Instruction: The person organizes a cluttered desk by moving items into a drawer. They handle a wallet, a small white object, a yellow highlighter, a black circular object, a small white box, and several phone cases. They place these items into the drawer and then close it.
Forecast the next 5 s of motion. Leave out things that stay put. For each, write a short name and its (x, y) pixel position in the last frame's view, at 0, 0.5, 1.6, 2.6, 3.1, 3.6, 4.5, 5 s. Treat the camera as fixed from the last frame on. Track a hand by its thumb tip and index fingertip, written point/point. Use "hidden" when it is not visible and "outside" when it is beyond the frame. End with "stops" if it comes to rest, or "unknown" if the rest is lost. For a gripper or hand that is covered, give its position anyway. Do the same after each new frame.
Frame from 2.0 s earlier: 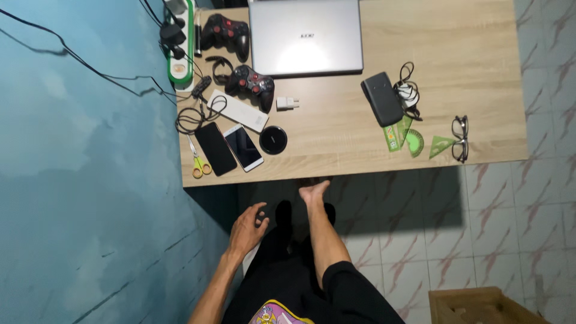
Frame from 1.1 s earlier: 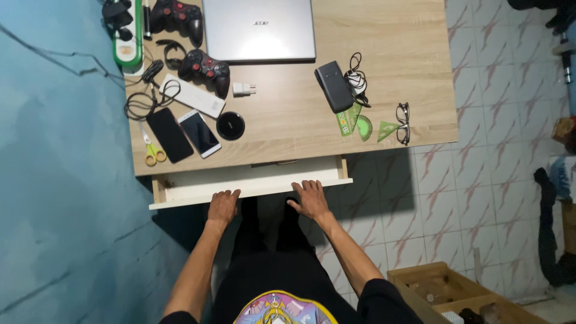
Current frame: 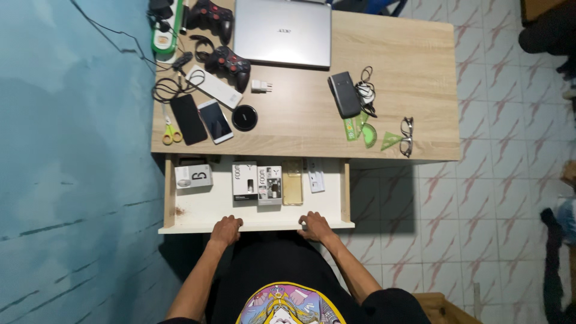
small white box with G logo: (193, 176) (189, 178) (262, 136) (263, 126) stops
FOOM box with photo collage: (269, 184) (266, 184) (267, 187) (265, 188) (306, 134) (286, 128) stops
white and black FOOM box: (245, 182) (245, 182) (245, 182) (240, 179) (237, 176) (273, 164) (316, 124) (316, 124)
yellowed phone case: (292, 184) (292, 184) (292, 184) (292, 184) (292, 184) (292, 184) (292, 184) (274, 182)
left hand: (238, 229)/(240, 224) (197, 201)/(193, 176) (262, 147)/(251, 116) (243, 182)/(231, 164) (249, 183)/(227, 161) (287, 165)/(264, 140) (277, 190)/(266, 191) (263, 188)/(258, 190)
right hand: (298, 231)/(300, 221) (262, 203)/(264, 196) (260, 197)/(277, 191) (273, 194)/(280, 188) (311, 140)/(317, 142) (304, 145)/(303, 147) (330, 142)/(332, 144) (301, 179)/(317, 173)

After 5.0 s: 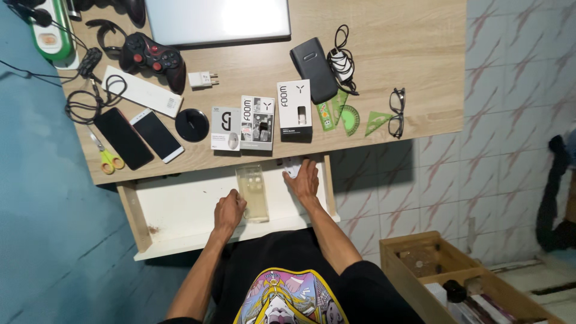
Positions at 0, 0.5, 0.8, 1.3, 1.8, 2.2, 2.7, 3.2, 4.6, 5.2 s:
clear phone case: (252, 191) (242, 176) (236, 163) (249, 81) (256, 47) (264, 46) (217, 27) stops
yellowed phone case: (254, 194) (242, 179) (236, 166) (250, 85) (258, 50) (267, 49) (269, 44) stops
flat narrow white package: (293, 167) (290, 176) (293, 178) (359, 157) (381, 69) (380, 63) (384, 68) stops
left hand: (243, 200)/(238, 201) (230, 188)/(223, 187) (223, 173)/(217, 174) (238, 96)/(228, 99) (249, 59)/(239, 60) (256, 52)/(250, 57) (207, 33)/(204, 38) (235, 112)/(234, 100) (203, 208)/(202, 191) (197, 177)/(199, 171)
right hand: (285, 176)/(303, 166) (283, 190)/(300, 179) (284, 198)/(303, 186) (347, 174)/(368, 167) (370, 91)/(392, 81) (366, 82)/(393, 68) (321, 144)/(315, 142) (278, 163)/(284, 158) (238, 196)/(239, 180) (250, 208)/(249, 196)

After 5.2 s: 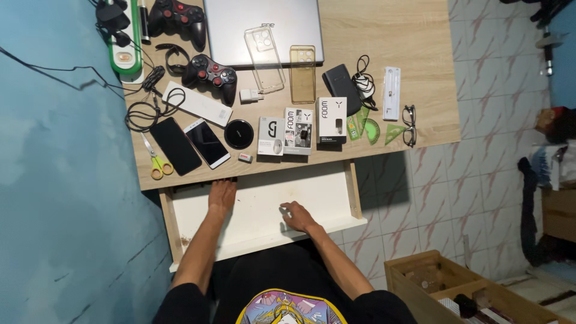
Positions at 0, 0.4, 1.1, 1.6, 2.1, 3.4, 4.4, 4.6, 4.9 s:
left hand: (232, 190)/(233, 185) (215, 197)/(215, 188) (229, 203)/(234, 190) (212, 226)/(214, 223) (288, 218)/(284, 216) (318, 239)/(315, 228) (236, 196)/(234, 184) (238, 192)/(236, 181) (236, 185)/(233, 176)
right hand: (285, 216)/(281, 205) (283, 218)/(280, 208) (284, 224)/(281, 214) (277, 222)/(275, 213) (316, 219)/(314, 207) (365, 223)/(362, 219) (282, 192)/(282, 187) (286, 189)/(286, 185) (292, 157)/(295, 158)

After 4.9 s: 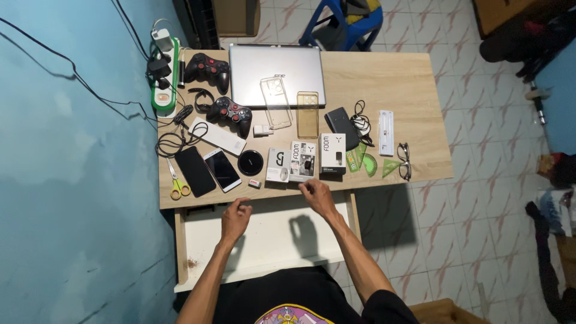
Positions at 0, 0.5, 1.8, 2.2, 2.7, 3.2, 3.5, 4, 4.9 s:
white and black FOOM box: (332, 154) (332, 154) (286, 185) (229, 237) (201, 253) (203, 256) (201, 257) (197, 260) (192, 255)
left hand: (250, 208)/(248, 200) (256, 197)/(253, 190) (285, 200)/(272, 188) (216, 259)/(205, 249) (183, 279)/(177, 271) (183, 259)/(184, 241) (191, 261)/(195, 235) (185, 265)/(193, 241) (288, 240)/(290, 233)
right hand: (301, 186)/(303, 188) (300, 179)/(295, 174) (297, 193)/(305, 186) (236, 249)/(238, 243) (209, 259)/(214, 246) (211, 259)/(208, 230) (217, 255)/(208, 231) (220, 250)/(208, 227) (314, 187)/(318, 187)

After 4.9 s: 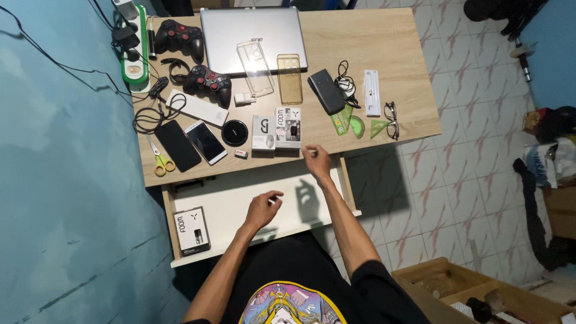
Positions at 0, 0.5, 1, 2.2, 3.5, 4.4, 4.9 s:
small white box with G logo: (263, 133) (263, 133) (263, 133) (263, 133) (263, 133) (260, 129) (252, 183)
FOOM box with photo collage: (288, 128) (288, 127) (308, 136) (228, 210) (210, 227) stops
left hand: (280, 202)/(282, 195) (290, 226)/(291, 227) (288, 228)/(287, 229) (188, 211)/(183, 203) (199, 231)/(209, 212) (221, 220)/(216, 205) (241, 191)/(229, 180)
right hand: (303, 149)/(307, 148) (297, 135)/(304, 138) (320, 145)/(326, 149) (237, 225)/(241, 220) (234, 216)/(239, 209) (249, 144)/(274, 136) (261, 204)/(264, 173)

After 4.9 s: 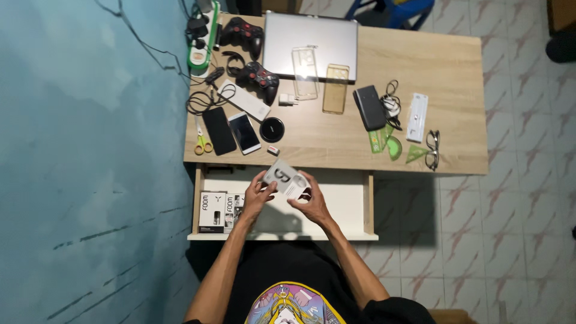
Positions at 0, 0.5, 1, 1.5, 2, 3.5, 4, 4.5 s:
small white box with G logo: (286, 180) (267, 190) (232, 183) (220, 180) stops
left hand: (275, 184)/(266, 173) (256, 199)/(249, 194) (219, 215)/(217, 211) (213, 206)/(210, 202) (214, 199)/(211, 193) (225, 205)/(224, 196) (233, 212)/(231, 204) (284, 213)/(282, 203)
right hand: (290, 201)/(299, 173) (280, 196)/(279, 194) (239, 180)/(246, 190) (226, 176)/(237, 187) (225, 176)/(234, 186) (244, 204)/(251, 186) (262, 207)/(266, 197) (321, 229)/(322, 227)

